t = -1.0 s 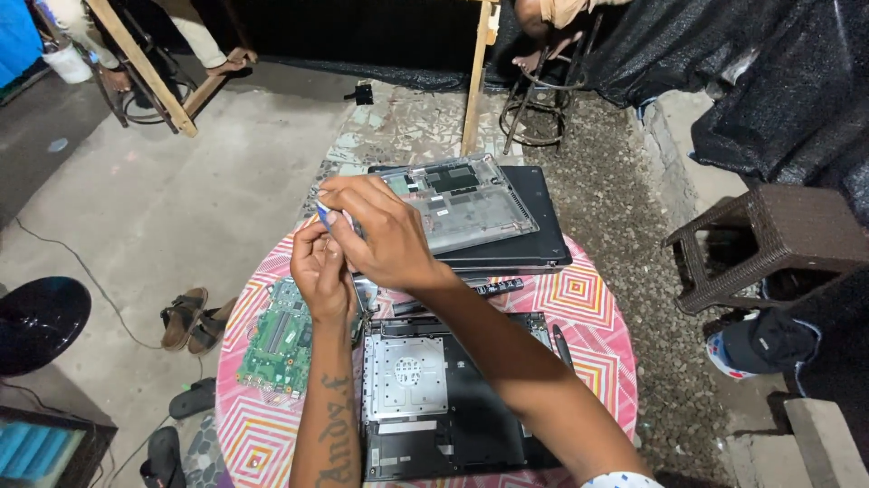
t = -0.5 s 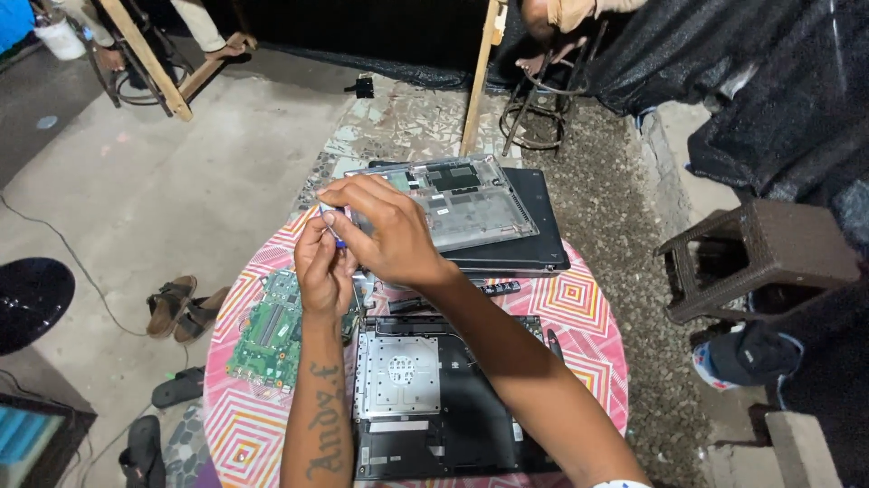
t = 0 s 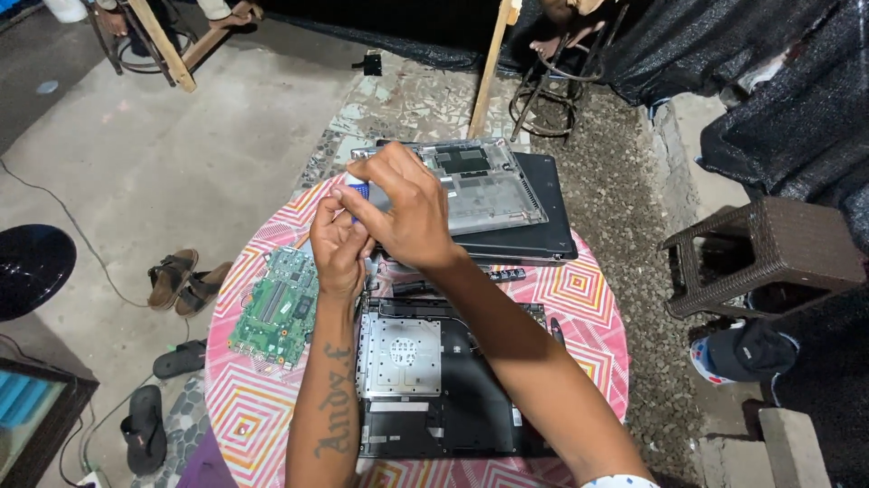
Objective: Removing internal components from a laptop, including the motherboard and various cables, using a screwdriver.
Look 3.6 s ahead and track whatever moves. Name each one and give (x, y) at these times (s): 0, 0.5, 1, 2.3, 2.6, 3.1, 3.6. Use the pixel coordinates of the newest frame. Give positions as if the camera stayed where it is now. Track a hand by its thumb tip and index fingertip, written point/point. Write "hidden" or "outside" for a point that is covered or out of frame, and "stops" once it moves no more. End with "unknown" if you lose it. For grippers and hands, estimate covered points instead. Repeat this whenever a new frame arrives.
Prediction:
blue and white handled screwdriver: (357, 203) (352, 217) (342, 217) (350, 205) (497, 235) (612, 413) (562, 426)
left hand: (359, 220)/(353, 206) (344, 214)/(355, 212) (342, 211)/(358, 213) (349, 258)/(349, 231) (312, 377)/(320, 364) (455, 432)/(463, 414) (401, 384)/(394, 359)
right hand: (343, 191)/(349, 173) (334, 191)/(339, 176) (327, 191)/(324, 178) (348, 211)/(345, 173) (501, 226)/(538, 213) (643, 402)/(664, 404) (560, 437)/(556, 430)

